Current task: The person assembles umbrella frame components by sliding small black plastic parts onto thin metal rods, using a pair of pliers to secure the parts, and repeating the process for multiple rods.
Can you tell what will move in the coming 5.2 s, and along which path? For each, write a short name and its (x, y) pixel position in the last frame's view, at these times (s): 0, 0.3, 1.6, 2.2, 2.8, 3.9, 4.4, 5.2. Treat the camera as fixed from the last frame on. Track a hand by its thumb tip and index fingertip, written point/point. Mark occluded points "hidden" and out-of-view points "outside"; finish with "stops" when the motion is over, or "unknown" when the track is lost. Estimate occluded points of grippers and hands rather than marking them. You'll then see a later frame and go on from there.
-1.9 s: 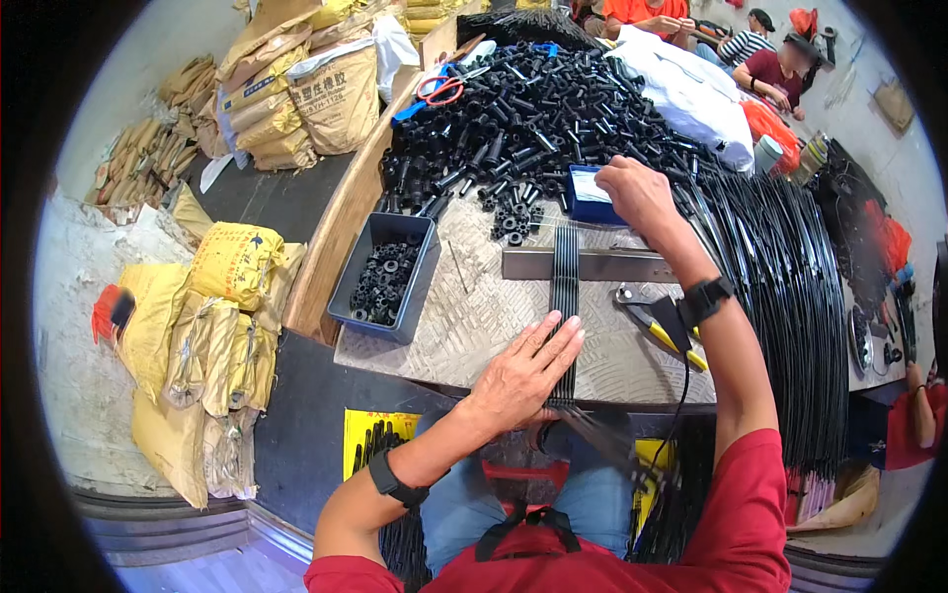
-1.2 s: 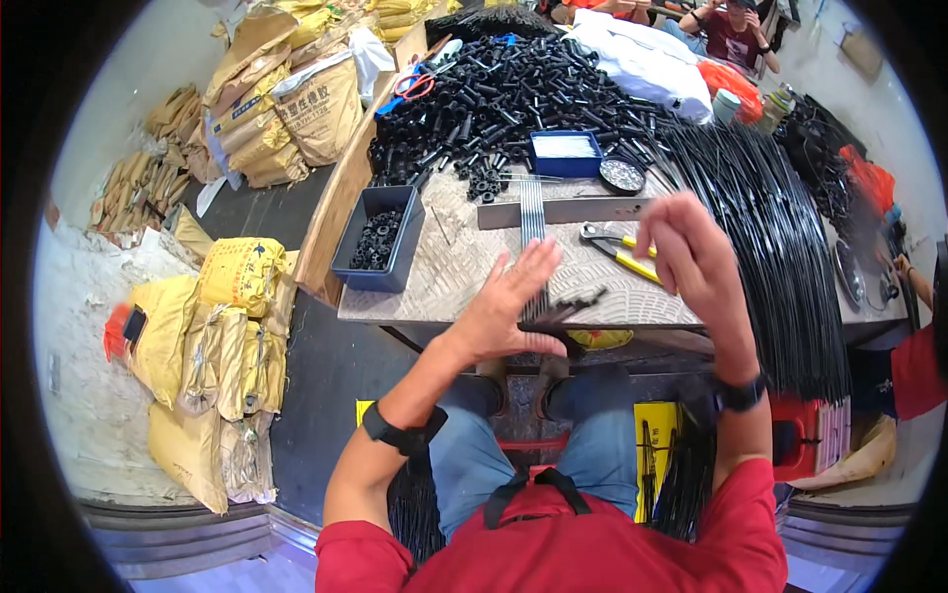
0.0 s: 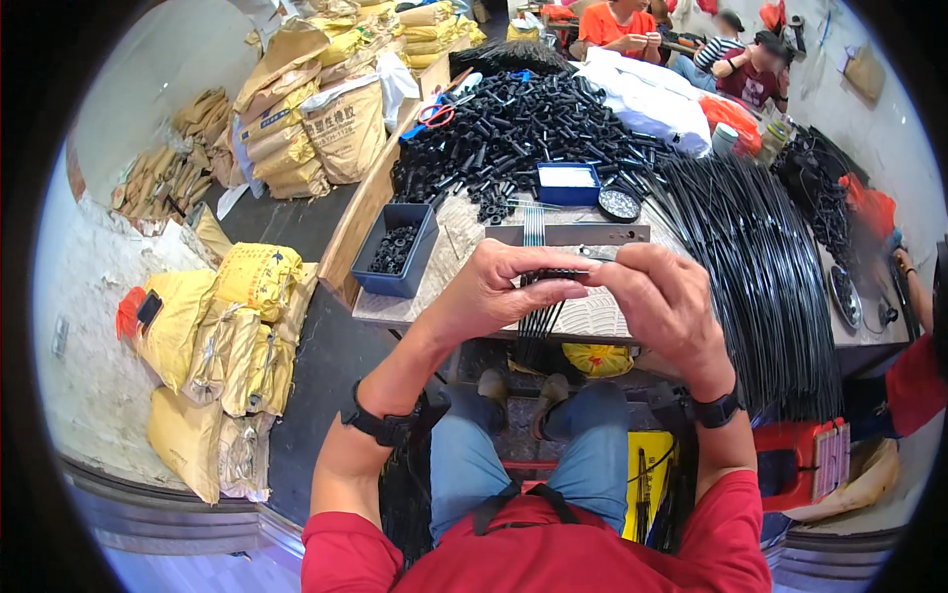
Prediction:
bundle of black umbrella ribs: (539, 304) (533, 307) (646, 473) (513, 379) (499, 437) (510, 450) stops
thin silver wire: (581, 268) (566, 268) hidden (501, 350) (486, 393) (503, 367) (504, 384) (498, 393)
left hand: (573, 294)/(586, 268) (565, 313)/(577, 268) (553, 407)/(538, 383) (504, 443)/(512, 430) (509, 416)/(520, 414) (512, 386)/(518, 377) (526, 408)/(527, 394) (525, 420)/(518, 400)
right hand: (614, 288)/(596, 265) (610, 285)/(585, 253) (802, 579)/(808, 568) (531, 498)/(523, 490) (513, 467)/(495, 457) (536, 334)/(530, 327) (546, 390)/(550, 386) (538, 410)/(543, 400)

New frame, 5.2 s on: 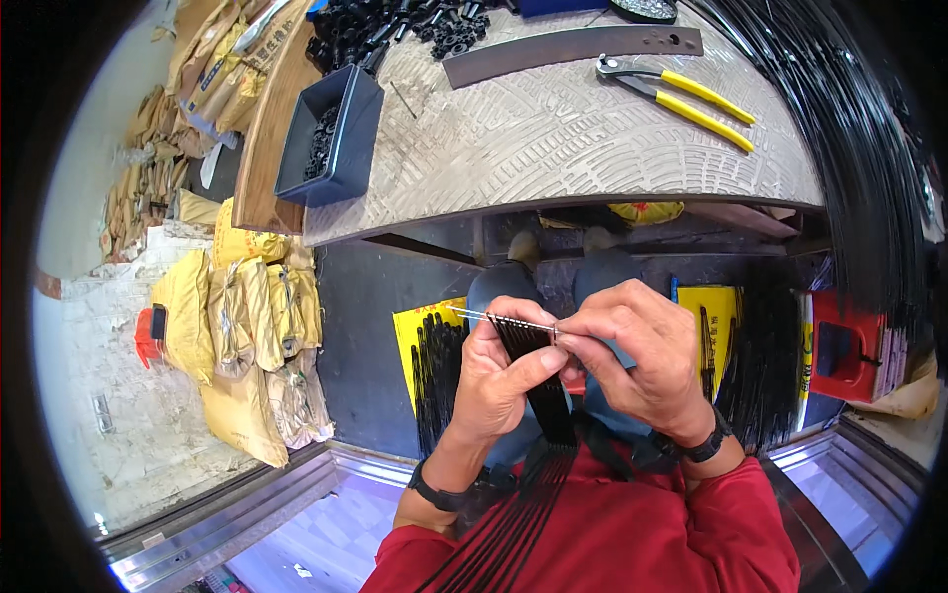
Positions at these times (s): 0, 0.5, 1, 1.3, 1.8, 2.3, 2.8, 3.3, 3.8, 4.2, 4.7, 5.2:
bundle of black umbrella ribs: (545, 400) (545, 407) (534, 413) (535, 421) (541, 416) (547, 419) (557, 416) (558, 387) (546, 356) (550, 369) (542, 368) (540, 356)
thin silver wire: (507, 320) (510, 326) (515, 318) (518, 322) (516, 325) (512, 337) (537, 330) (539, 273) (523, 257) (537, 253) (529, 257) (529, 254)
long black plastic runner sleeve: hidden hidden hidden hidden hidden hidden hidden hidden hidden outside outside (504, 44)
left hand: (557, 355)/(542, 321) (562, 352)/(549, 320) (544, 331)/(550, 321) (538, 329)/(543, 323) (534, 335)/(538, 331) (535, 348)/(535, 332) (581, 356)/(595, 325) (559, 305)/(570, 289) (546, 285)/(553, 274) (560, 284)/(571, 273) (550, 285)/(562, 273) (503, 278)/(534, 273)
right hand: (575, 338)/(580, 327) (575, 335)/(574, 318) (587, 349)/(589, 336) (589, 357)/(595, 350) (586, 346)/(592, 333) (569, 354)/(578, 336) (596, 318)/(602, 310) outside outside outside outside (469, 80)/(452, 61)

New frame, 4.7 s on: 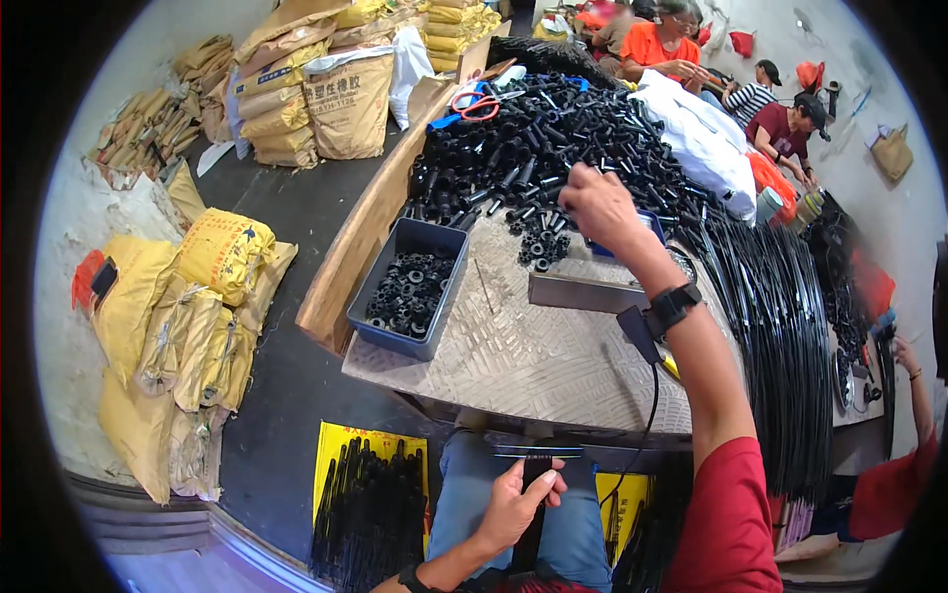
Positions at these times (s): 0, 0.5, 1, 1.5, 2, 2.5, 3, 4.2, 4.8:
bundle of black umbrella ribs: (530, 531) (535, 523) (561, 557) (579, 574) (585, 576) (588, 574) (587, 571) (569, 567) (564, 569)
thin silver wire: (538, 448) (546, 449) (581, 481) (599, 511) (607, 516) (610, 517) (609, 509) (579, 500) (574, 504)
long black plastic runner sleeve: (643, 247) (619, 316) (649, 452) (633, 479) (625, 481) (616, 479) (617, 472) (605, 529) (597, 531)
short black plastic notched hub: hidden (582, 332) (610, 447) (596, 491) (591, 496) (590, 495) (590, 503) (565, 490) (553, 499)
left hand: (552, 473)/(559, 464) (523, 462)/(542, 462) (565, 497)/(567, 492) (584, 532)/(575, 502) (591, 537)/(579, 504) (594, 537)/(581, 504) (592, 529)/(580, 508) (569, 518)/(559, 493) (552, 531)/(546, 505)
right hand: (569, 204)/(573, 205) (584, 329)/(574, 303) (622, 439)/(605, 420) (607, 476)/(590, 471) (592, 483)/(592, 474) (583, 475)/(595, 476) (577, 480)/(602, 481) (616, 497)/(596, 484) (556, 532)/(553, 522)

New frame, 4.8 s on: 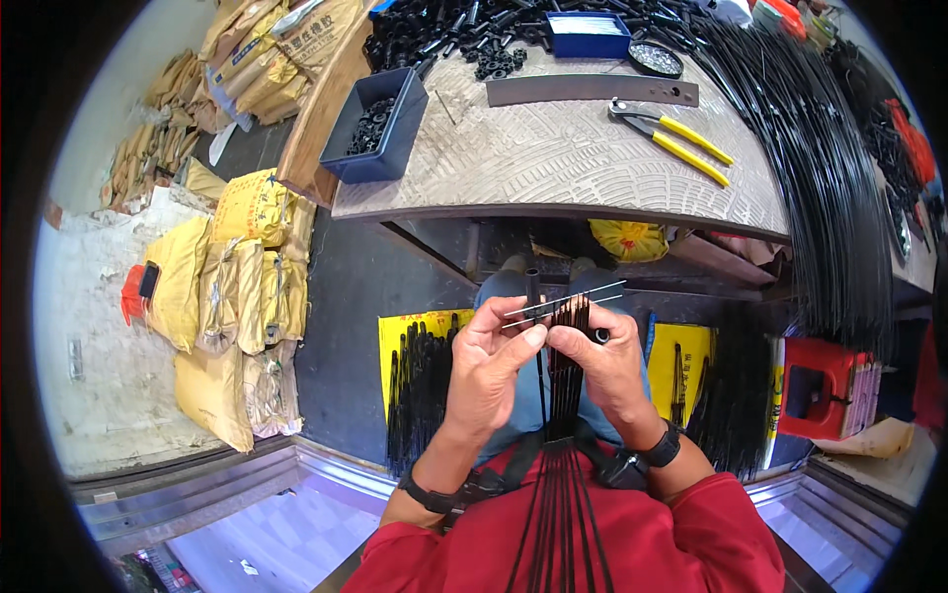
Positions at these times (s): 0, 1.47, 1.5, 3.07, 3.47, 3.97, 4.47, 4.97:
long black plastic runner sleeve: (600, 337) (596, 343) (607, 334) (538, 244) (529, 254) (532, 253) (532, 250) (521, 256)
left hand: (537, 332)/(529, 301) (541, 335)/(542, 297) (543, 334)/(544, 296) (536, 321)/(537, 294) (538, 319)/(537, 287) (539, 318)/(537, 286) (540, 314)/(534, 284) (527, 313)/(529, 284)
right hand: (547, 338)/(544, 326) (576, 320)/(588, 292) (618, 298)/(610, 276) (538, 257)/(514, 211) (542, 270)/(506, 209) (539, 267)/(509, 210) (534, 270)/(518, 218) (526, 282)/(521, 200)

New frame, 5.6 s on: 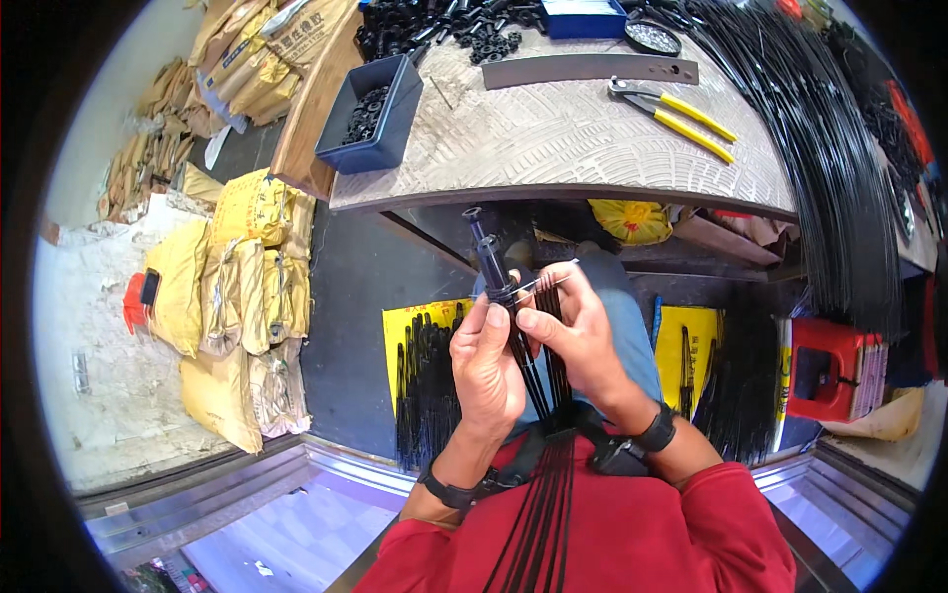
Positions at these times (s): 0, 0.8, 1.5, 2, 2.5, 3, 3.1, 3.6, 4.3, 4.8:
bundle of black umbrella ribs: (548, 385) (550, 389) (541, 391) (435, 326) (372, 349) (374, 353) (372, 345) (373, 347) (376, 349) (376, 379)
thin silver wire: (541, 279) (539, 289) (539, 295) (537, 311) (448, 324) (443, 305) (443, 305) (441, 306) (440, 315) (448, 361)
long black plastic runner sleeve: (487, 255) (474, 261) (492, 268) (479, 272) (381, 295) (382, 298) (375, 297) (370, 297) (376, 313) (379, 358)
short black plastic notched hub: (505, 299) (497, 308) (506, 319) hidden hidden hidden hidden hidden hidden hidden
left hand: (491, 311)/(506, 280) (487, 321)/(505, 280) (483, 330)/(521, 295) (501, 328)/(463, 273) (416, 332)/(403, 312) (405, 332)/(399, 304) (399, 330)/(398, 303) (392, 330)/(399, 307) (391, 349)/(415, 321) (398, 396)/(430, 357)
right hand: (523, 318)/(533, 287) (522, 330)/(517, 326) (528, 342)/(511, 337) (495, 328)/(505, 318) (443, 347)/(451, 337) (437, 343)/(442, 330) (427, 344)/(442, 334) (436, 337)/(442, 323) (438, 348)/(446, 338) (440, 380)/(455, 348)

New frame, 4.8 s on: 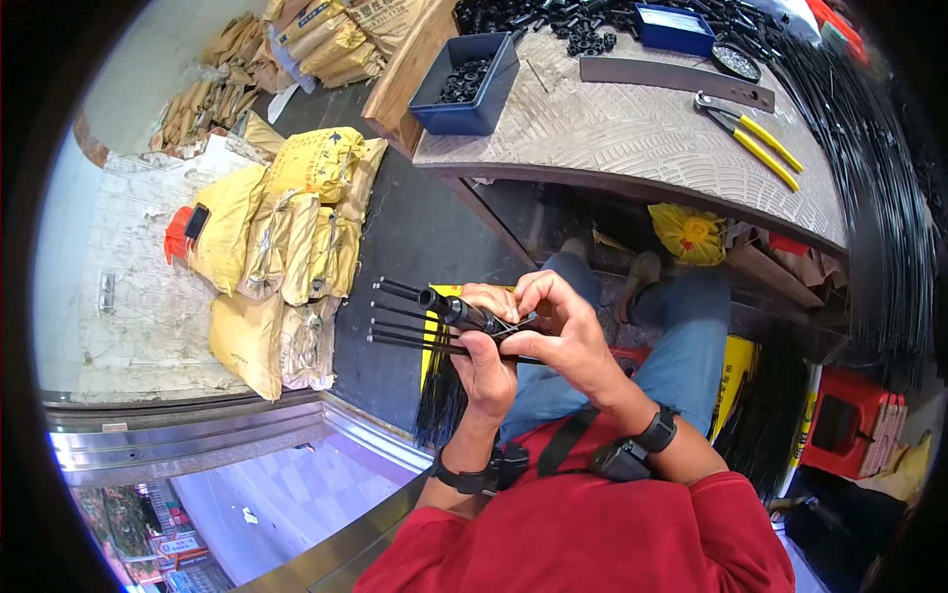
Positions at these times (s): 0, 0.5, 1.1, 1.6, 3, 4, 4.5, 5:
bundle of black umbrella ribs: (441, 329) (481, 337) (575, 280) (593, 310) (571, 406) (583, 368) (490, 342) (490, 333)
thin silver wire: (518, 323) (554, 327) (596, 319) (632, 312) hidden hidden hidden hidden
long black plastic runner sleeve: (449, 308) (507, 316) (596, 272) (613, 314) (607, 406) (608, 354) (519, 332) (519, 324)
yellow-handled pliers: (747, 135) (747, 135) (735, 122) (720, 286) (686, 428) (677, 354) (640, 286) (637, 332)
left hand: (470, 344)/(501, 316) (568, 330)/(545, 307) (625, 301)/(616, 290) (629, 324)/(612, 311) (603, 441)/(648, 388) (631, 399)/(634, 330) (571, 337)/(547, 250) (577, 340)/(564, 258)
right hand: (503, 343)/(524, 314) (545, 330)/(540, 286) (744, 146)/(767, 139) (738, 294)/(722, 262) (715, 456)/(689, 436) (712, 367)/(704, 340) (669, 294)/(648, 255) (644, 348)/(651, 320)

